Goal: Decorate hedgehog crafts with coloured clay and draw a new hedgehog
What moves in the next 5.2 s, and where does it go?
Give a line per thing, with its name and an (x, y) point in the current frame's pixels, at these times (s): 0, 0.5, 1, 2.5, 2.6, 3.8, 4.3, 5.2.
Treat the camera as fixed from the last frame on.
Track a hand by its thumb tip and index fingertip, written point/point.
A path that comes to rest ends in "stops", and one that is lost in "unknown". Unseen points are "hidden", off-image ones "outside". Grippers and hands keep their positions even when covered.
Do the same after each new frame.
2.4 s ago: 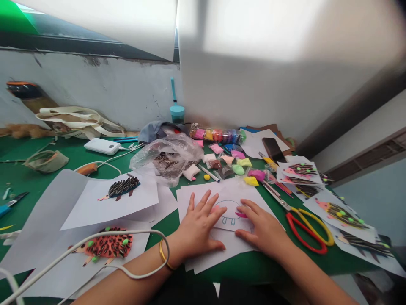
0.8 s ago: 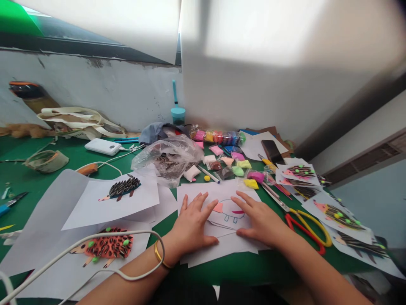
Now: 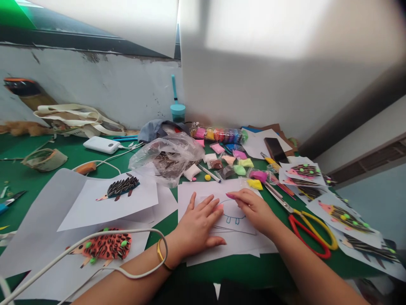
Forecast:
pink clay sculpting tool: (233, 197) (241, 206) stops
left hand: (225, 244)/(225, 211) (231, 244)/(225, 208) (231, 237)/(225, 205) (228, 234)/(223, 206) (229, 234)/(224, 205) (230, 237)/(225, 207) (231, 235)/(225, 205) (228, 233)/(225, 209)
right hand: (237, 199)/(227, 193) (236, 207)/(232, 202) (236, 203)/(236, 210) (234, 205)/(233, 210) stops

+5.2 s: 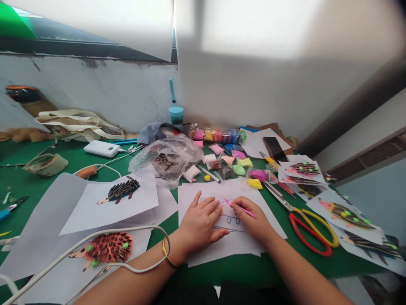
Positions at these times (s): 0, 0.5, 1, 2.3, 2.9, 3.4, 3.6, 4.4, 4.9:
left hand: (228, 233)/(225, 209) (226, 232)/(224, 211) (225, 232)/(222, 212) (229, 234)/(223, 208) (229, 232)/(224, 207) (226, 232)/(224, 209) (225, 232)/(224, 211) (220, 235)/(220, 215) (220, 233)/(218, 214)
right hand: (233, 205)/(232, 209) (233, 206)/(230, 199) stops

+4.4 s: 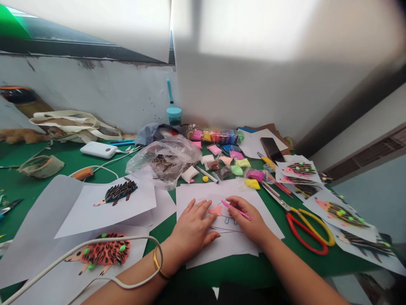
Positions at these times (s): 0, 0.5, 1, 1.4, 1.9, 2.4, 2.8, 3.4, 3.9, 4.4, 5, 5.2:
white paper with hedgehog outline and pink clay face: (226, 213) (226, 213) (226, 213) (226, 213) (226, 213) (226, 213) (226, 213) (225, 216) (225, 224) stops
pink clay sculpting tool: (237, 210) (237, 210) (236, 210) (236, 211) (237, 211) (237, 211) (237, 211) (236, 211) (235, 230) (227, 205) (226, 205) (228, 208)
left hand: (219, 236)/(218, 216) (218, 234)/(216, 214) (222, 236)/(218, 211) (227, 238)/(220, 209) (227, 236)/(222, 212) (224, 236)/(222, 216) (221, 237)/(219, 216) (219, 240)/(217, 220) (213, 228)/(209, 208) (214, 227)/(212, 208) unknown
right hand: (230, 207)/(226, 201) (230, 208)/(226, 201) (230, 208)/(226, 201) (230, 208)/(226, 201) (230, 208)/(225, 201) (230, 208)/(226, 201) (230, 208)/(226, 201) (231, 209)/(227, 204) (225, 225)/(219, 223) (222, 205)/(219, 202) (221, 206)/(215, 204) (222, 208)/(217, 208)

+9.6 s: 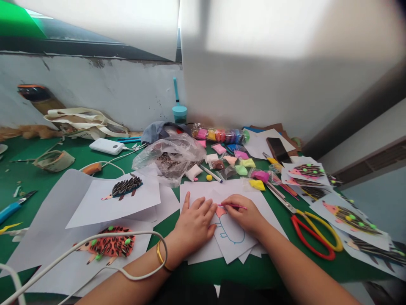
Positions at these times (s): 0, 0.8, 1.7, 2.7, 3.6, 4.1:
pink clay sculpting tool: (232, 207) (237, 209) (249, 215) (227, 199) (224, 206) (227, 214)
right hand: (227, 206)/(221, 206) (231, 209)/(224, 212) (239, 209)/(229, 201) (222, 198)/(221, 202) (222, 203)/(220, 207) (223, 209)/(222, 215)

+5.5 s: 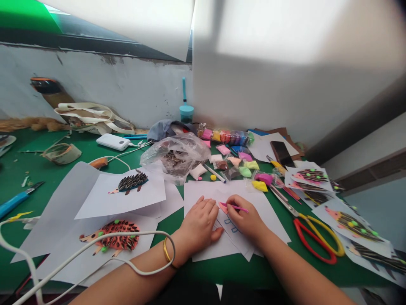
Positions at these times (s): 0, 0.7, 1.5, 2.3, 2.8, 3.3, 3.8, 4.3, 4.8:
pink clay sculpting tool: (234, 208) (230, 215) (234, 219) (238, 216) (240, 208) (242, 197) (246, 213) (242, 207) (242, 207)
left hand: (221, 229)/(221, 209) (221, 230)/(220, 208) (221, 229)/(220, 211) (218, 219)/(217, 216) (214, 213)/(214, 217) (221, 228)/(215, 226) (214, 215)/(220, 207) (215, 215)/(219, 215) (214, 216)/(218, 215)
right hand: (229, 205)/(227, 207) (229, 211)/(226, 214) (230, 216)/(227, 217) (233, 214)/(230, 216) (234, 208)/(233, 210) (237, 196)/(235, 198) (241, 210)/(232, 200) (237, 204)/(231, 200) (237, 204)/(231, 200)

